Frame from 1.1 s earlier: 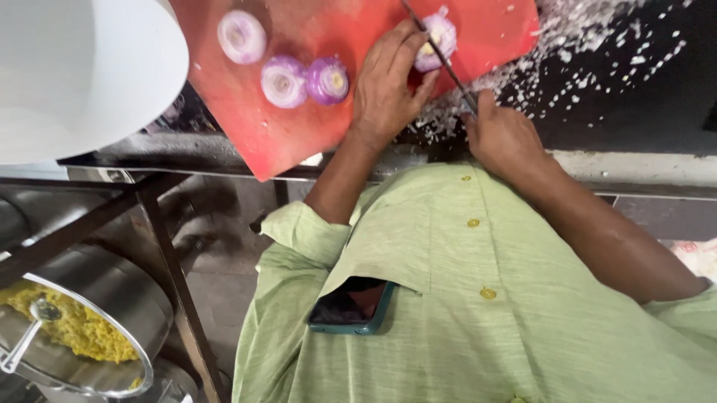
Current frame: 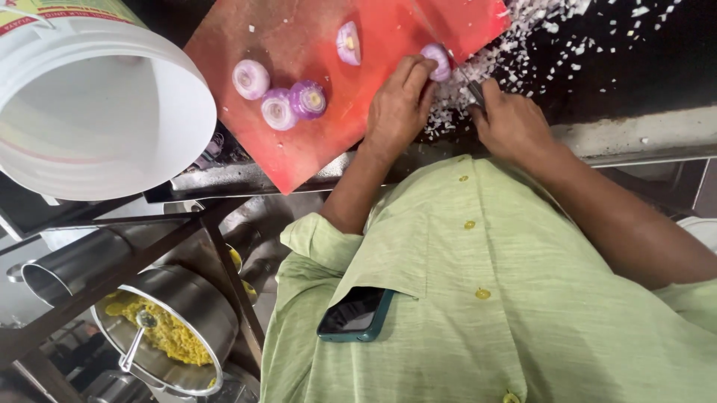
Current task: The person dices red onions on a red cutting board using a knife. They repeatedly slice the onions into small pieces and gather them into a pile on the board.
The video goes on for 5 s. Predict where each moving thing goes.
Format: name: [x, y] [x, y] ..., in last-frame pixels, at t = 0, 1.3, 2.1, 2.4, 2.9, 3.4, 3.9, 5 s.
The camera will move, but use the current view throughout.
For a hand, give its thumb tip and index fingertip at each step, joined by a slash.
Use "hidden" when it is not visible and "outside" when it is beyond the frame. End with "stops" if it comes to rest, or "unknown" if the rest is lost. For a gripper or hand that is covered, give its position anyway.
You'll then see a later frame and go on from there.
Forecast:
dark-handled kitchen knife: [463, 74] [461, 57] [462, 68] [456, 60] [454, 56] [467, 66] [455, 52] [462, 67]
peeled red onion half: [436, 62] [435, 38] [438, 35] [434, 33] [433, 31] [437, 35] [436, 30] [437, 37]
left hand: [433, 86]/[433, 62] [438, 65]/[441, 43] [435, 64]/[439, 43] [438, 59]/[436, 39] [435, 61]/[435, 45] [433, 63]/[437, 39] [435, 58]/[438, 36] [431, 59]/[431, 34]
right hand: [473, 108]/[489, 94] [477, 110]/[500, 103] [482, 127]/[506, 119] [477, 115]/[498, 104] [478, 117]/[495, 108] [480, 114]/[502, 101] [471, 107]/[489, 94] [480, 130]/[503, 121]

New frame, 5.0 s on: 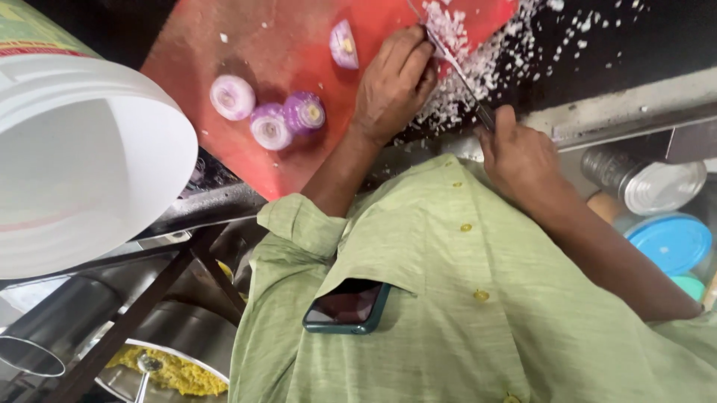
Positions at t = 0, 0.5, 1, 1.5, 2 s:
dark-handled kitchen knife: [457, 68] [455, 65] [454, 63] [471, 48] [480, 18]
peeled red onion half: [434, 44] [432, 43] [430, 43] [418, 41] [417, 42]
left hand: [428, 66]/[427, 42] [426, 65]/[423, 40] [424, 64]/[422, 41] [406, 50]/[400, 44] [424, 62]/[409, 27]
right hand: [479, 132]/[502, 122] [475, 133]/[499, 121] [476, 133]/[499, 127] [476, 98]/[501, 94] [491, 55]/[518, 54]

